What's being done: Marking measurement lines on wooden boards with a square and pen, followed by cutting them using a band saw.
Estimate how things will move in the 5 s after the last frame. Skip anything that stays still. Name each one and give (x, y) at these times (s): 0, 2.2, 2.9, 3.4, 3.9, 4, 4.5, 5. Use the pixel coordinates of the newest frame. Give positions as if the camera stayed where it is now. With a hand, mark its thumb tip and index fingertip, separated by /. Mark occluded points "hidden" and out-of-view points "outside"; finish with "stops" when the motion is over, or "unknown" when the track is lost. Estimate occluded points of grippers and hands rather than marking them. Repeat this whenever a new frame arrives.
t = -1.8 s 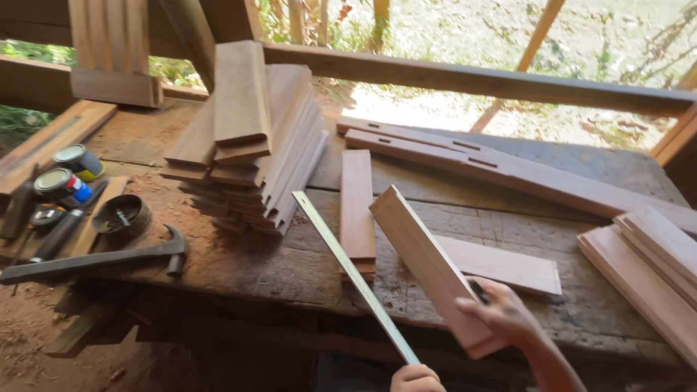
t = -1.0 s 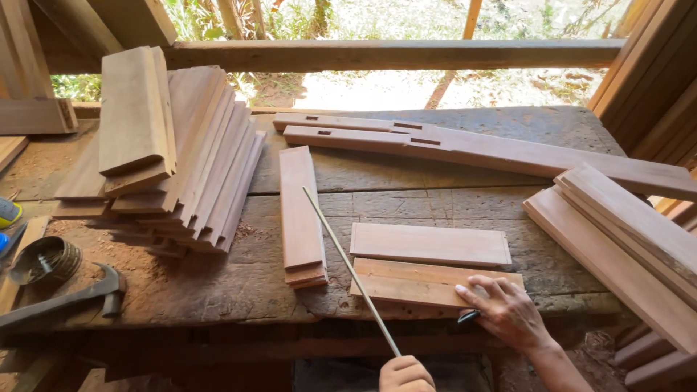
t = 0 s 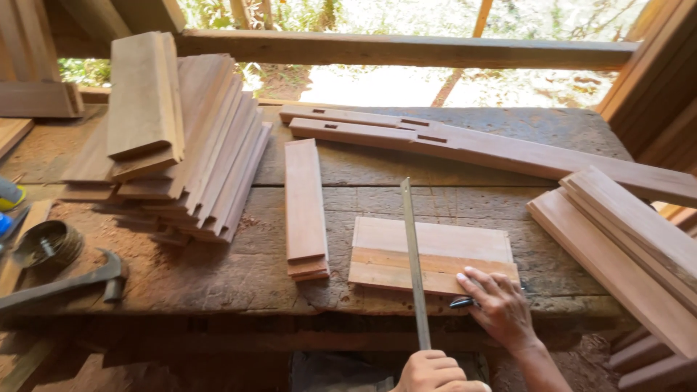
metal try square: (416, 272) (394, 270) (432, 270) (423, 263) (410, 267) (407, 266) (426, 267) (432, 268)
pen with black cap: (464, 303) (513, 356) (555, 329) (548, 324) (550, 328) (550, 328) (535, 340) hidden
orange-toned wooden board: (432, 273) (417, 287) (474, 282) (473, 271) (464, 280) (461, 281) (454, 295) (452, 286)
left hand: (473, 385)/(481, 381) (453, 372)/(462, 372) (480, 380)/(495, 371) (471, 367)/(479, 360) (468, 365)/(474, 363) (469, 367)/(472, 360) (479, 369)/(489, 364) (477, 367)/(483, 362)
right hand: (471, 300)/(462, 275) (502, 338)/(508, 321) (537, 323)/(523, 323) (538, 309)/(515, 304) (534, 322)/(525, 332) (533, 323)/(522, 329) (517, 346)/(509, 328) (522, 309)/(526, 282)

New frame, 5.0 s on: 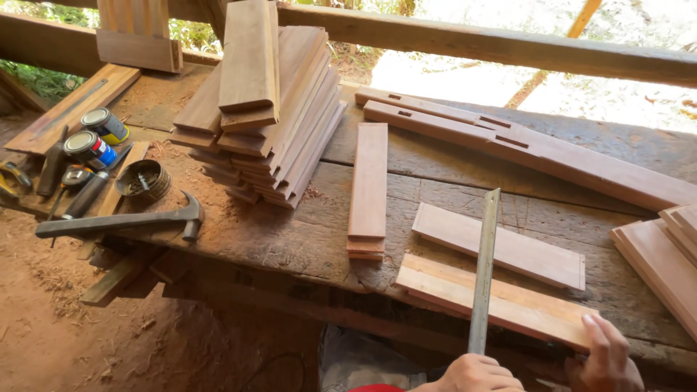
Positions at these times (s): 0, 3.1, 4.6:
metal try square: (484, 278) (597, 338) (564, 296)
orange-toned wooden board: (497, 302) (476, 284) (477, 277)
left hand: outside/(522, 390) (491, 316)/(502, 251) (495, 286)/(495, 239)
right hand: (574, 346)/(587, 318) outside/(593, 386) (572, 341)/(574, 322)

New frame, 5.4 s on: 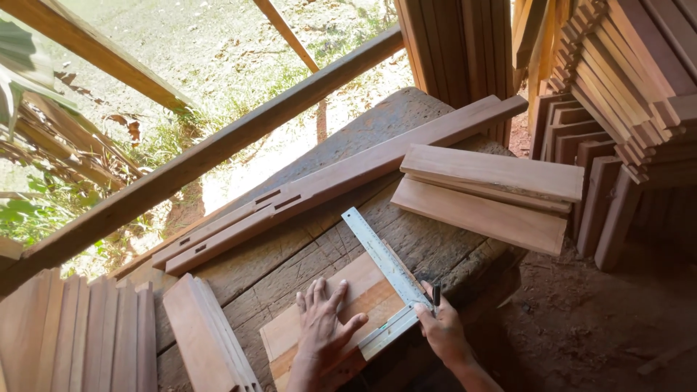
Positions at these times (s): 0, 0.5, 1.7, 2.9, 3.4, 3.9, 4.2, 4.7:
metal try square: (396, 274) (393, 267) (392, 267) (394, 268) (300, 371) (304, 358) (289, 355) (290, 353)
pen with black cap: (437, 296) (435, 298) (452, 282) (439, 305) (409, 341) (382, 375) (383, 362) (381, 351)
left hand: (366, 317)/(343, 282) (397, 346)/(397, 286) (391, 343)/(400, 287) (394, 337)/(398, 292) outside/(333, 387) outside outside/(310, 348) (349, 391)/(315, 338)
right hand: (421, 309)/(421, 286) (419, 310)/(421, 286) (447, 271)/(431, 271) (424, 309)/(419, 308) outside/(362, 387) (387, 383)/(368, 359) (391, 364)/(363, 338) (387, 357)/(362, 337)

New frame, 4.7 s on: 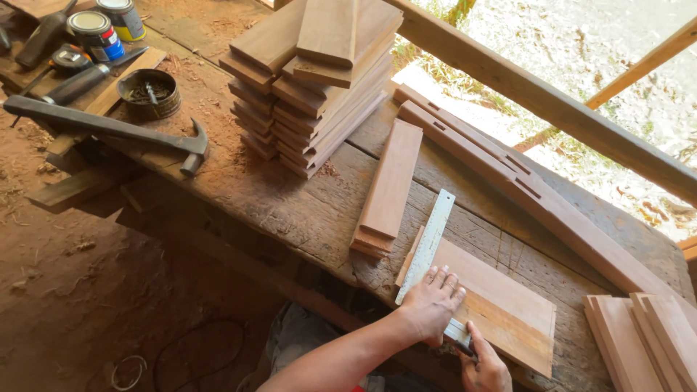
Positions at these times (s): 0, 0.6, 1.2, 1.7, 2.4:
metal try square: (423, 259) (424, 256) (431, 243) (430, 243) (426, 252)
pen with black cap: (466, 351) (507, 346) (443, 250) (423, 245) (456, 223)
left hand: (433, 336)/(461, 286) (432, 333)/(464, 287) (440, 337)/(441, 304) (439, 327)/(443, 304) (440, 343)/(453, 293)
right hand: (463, 357)/(470, 327) (493, 338)/(505, 315) (425, 262)/(420, 255) (408, 270)/(407, 264) (438, 238)/(438, 239)

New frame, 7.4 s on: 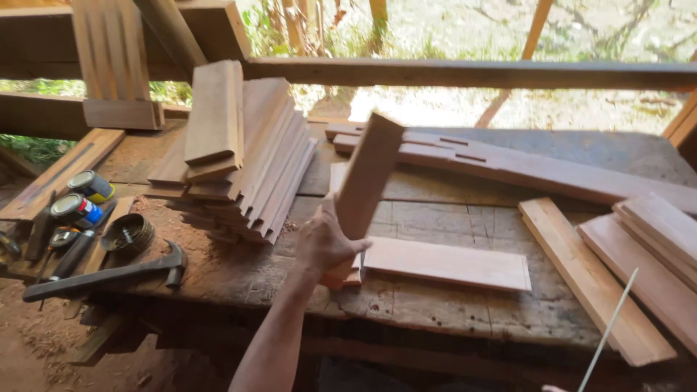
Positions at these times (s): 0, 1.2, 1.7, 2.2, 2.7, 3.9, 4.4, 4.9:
metal try square: hidden hidden hidden (550, 336) (514, 299) (491, 288) (485, 298) (472, 286)
pen with black cap: hidden hidden hidden outside (546, 351) (505, 328) (514, 358) (502, 334)
pinkish wooden board: (362, 196) (441, 304) (436, 306) (417, 302) (444, 302) (422, 294) (415, 297) (436, 304)
left hand: (367, 243)/(335, 198) (468, 305)/(453, 268) (479, 296)/(451, 250) (458, 297)/(429, 257) (455, 299)/(435, 254) (435, 288)/(414, 244) (436, 286)/(416, 246) (444, 289)/(432, 251)

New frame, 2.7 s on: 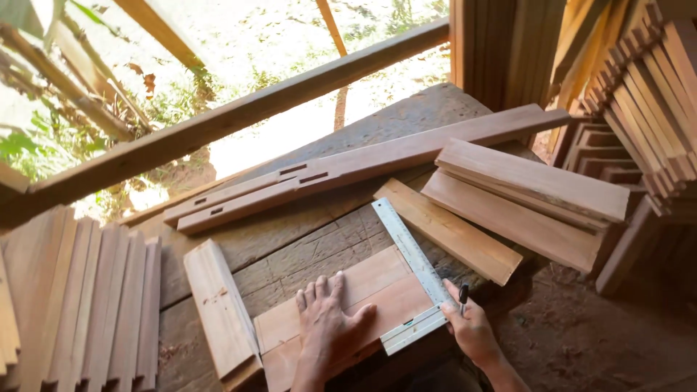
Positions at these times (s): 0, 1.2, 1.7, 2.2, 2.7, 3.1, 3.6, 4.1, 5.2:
metal try square: (420, 270) (399, 272) (399, 284) (383, 281) (382, 278) (386, 277) (388, 279) (388, 278) (327, 330)
pen with black cap: (463, 298) (426, 299) (444, 323) (426, 307) (422, 308) (426, 309) (446, 290) (423, 288) (387, 387)
pinkish wooden board: (351, 332) (331, 334) (327, 340) (343, 340) stops
left hand: (373, 306)/(338, 272) (353, 305)/(317, 274) (354, 301)/(320, 274) (360, 303)/(333, 272) (373, 356)/(390, 305) (373, 355)/(392, 304) (374, 357)/(396, 306) (375, 356)/(397, 305) (338, 377)/(338, 368)
right hand: (448, 308)/(443, 285) (423, 310)/(423, 285) (423, 336)/(422, 304) (405, 321)/(409, 293) (404, 322)/(404, 295) (406, 323)/(409, 296) (436, 280)/(423, 280) (410, 284)/(406, 282) outside/(376, 369)

